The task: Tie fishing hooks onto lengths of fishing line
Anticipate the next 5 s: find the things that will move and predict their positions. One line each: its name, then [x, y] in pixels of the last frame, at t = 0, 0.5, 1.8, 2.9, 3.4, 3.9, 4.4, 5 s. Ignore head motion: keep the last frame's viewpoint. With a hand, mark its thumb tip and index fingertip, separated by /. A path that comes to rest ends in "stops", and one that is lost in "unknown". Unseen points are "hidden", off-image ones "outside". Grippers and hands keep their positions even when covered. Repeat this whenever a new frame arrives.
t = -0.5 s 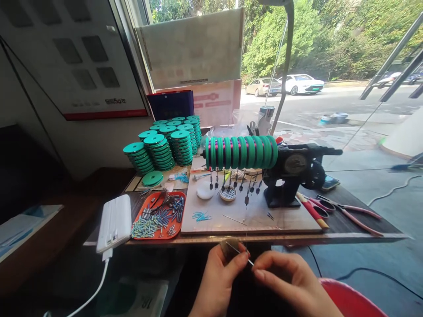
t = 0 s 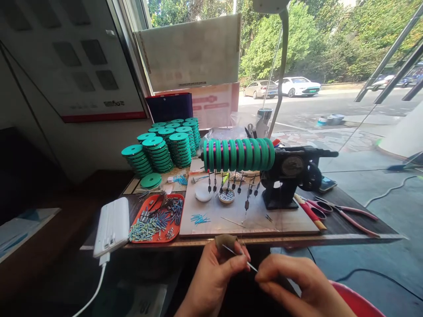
thin metal needle tool: [249, 264] [259, 273] [251, 215] stops
thin fishing line with small fitting: hidden hidden [252, 284] [260, 268] [261, 267] [265, 271] [270, 268] [268, 263]
left hand: [250, 259]/[246, 256] [256, 271]/[251, 270] [255, 284]/[255, 290] [264, 269]/[262, 273] [261, 261]/[262, 268] [268, 266]/[267, 272] [268, 261]/[267, 264] [266, 257]/[265, 268]
right hand: [262, 284]/[262, 297] [269, 281]/[271, 290] [266, 304]/[256, 279] [266, 275]/[260, 282] [268, 272]/[263, 281] [273, 275]/[267, 284] [277, 275]/[271, 279] [280, 270]/[266, 269]

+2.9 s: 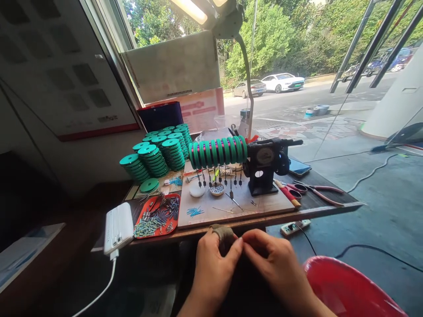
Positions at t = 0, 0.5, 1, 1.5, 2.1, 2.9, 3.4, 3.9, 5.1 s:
thin fishing line with small fitting: [239, 239] [240, 238] [244, 240] [247, 238] [247, 235] [250, 233] [251, 221] [249, 215] [240, 208]
left hand: [241, 238]/[241, 242] [240, 233]/[241, 239] [245, 236]/[245, 241] [246, 233]/[247, 236] [244, 230]/[245, 239] [248, 227]/[246, 231] [250, 219]/[254, 224] [248, 211]/[251, 217] [240, 202]/[243, 203]
right hand: [243, 242]/[240, 248] [245, 239]/[242, 247] [249, 242]/[246, 250] [252, 241]/[248, 246] [255, 239]/[247, 241] [250, 235]/[251, 240] [251, 224]/[253, 228] [250, 215]/[253, 221] [240, 206]/[239, 213]

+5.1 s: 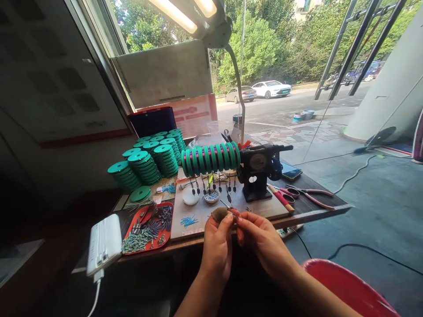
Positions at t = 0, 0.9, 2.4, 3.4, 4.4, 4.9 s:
thin fishing line with small fitting: [235, 218] [225, 221] hidden hidden [223, 211] [215, 214]
left hand: [235, 213]/[238, 214] [225, 220]/[228, 220] unknown
right hand: [236, 217]/[235, 224] [259, 220]/[257, 222] [129, 259]/[131, 241] [233, 224]/[220, 214] unknown

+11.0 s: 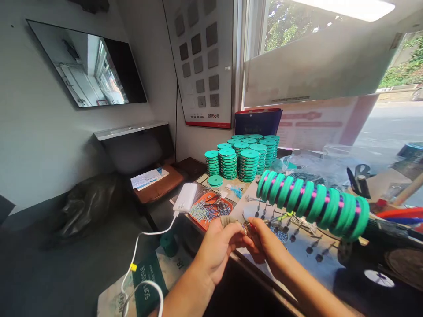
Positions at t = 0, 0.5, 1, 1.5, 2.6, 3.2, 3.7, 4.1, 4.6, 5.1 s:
lighter with red button: [250, 230] [249, 227] [249, 227] [250, 228] [251, 227] [299, 291] [296, 266] [292, 264] [291, 262] [289, 261]
thin fishing line with small fitting: [243, 227] [242, 224] [242, 224] [243, 224] [244, 224] [261, 260] [266, 261] stops
left hand: [247, 226]/[245, 232] [246, 224]/[243, 228] [247, 225]/[245, 229] [248, 225]/[245, 227] [248, 225]/[247, 231] [263, 259]/[263, 269] [267, 259]/[267, 276] stops
right hand: [246, 218]/[252, 245] [247, 216]/[253, 239] [246, 217]/[251, 237] [246, 218]/[253, 237] [249, 214]/[251, 244] [273, 282]/[274, 300] [270, 258]/[266, 263] [268, 255]/[265, 263] stops

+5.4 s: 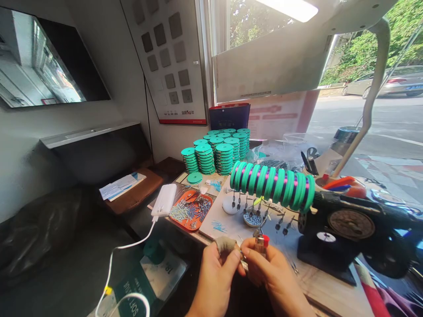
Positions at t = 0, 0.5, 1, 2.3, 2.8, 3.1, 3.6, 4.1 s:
lighter with red button: [262, 246] [262, 248] [263, 251] [265, 253] [260, 254] [262, 252] [265, 261] [264, 262]
thin fishing line with small fitting: [241, 252] [241, 255] [241, 256] [239, 252] [239, 251] [238, 248] [234, 246] [234, 245]
left hand: [244, 248]/[243, 262] [242, 247]/[242, 260] [241, 247]/[242, 260] [236, 243]/[238, 245] [240, 246]/[238, 246] [234, 241]/[233, 241] [217, 230]/[218, 232] [222, 229]/[225, 228]
right hand: [241, 244]/[242, 255] [240, 248]/[241, 254] [241, 252]/[241, 252] [241, 253]/[245, 262] [238, 253]/[243, 263] [243, 252]/[247, 265] [245, 259]/[251, 276] [243, 254]/[243, 267]

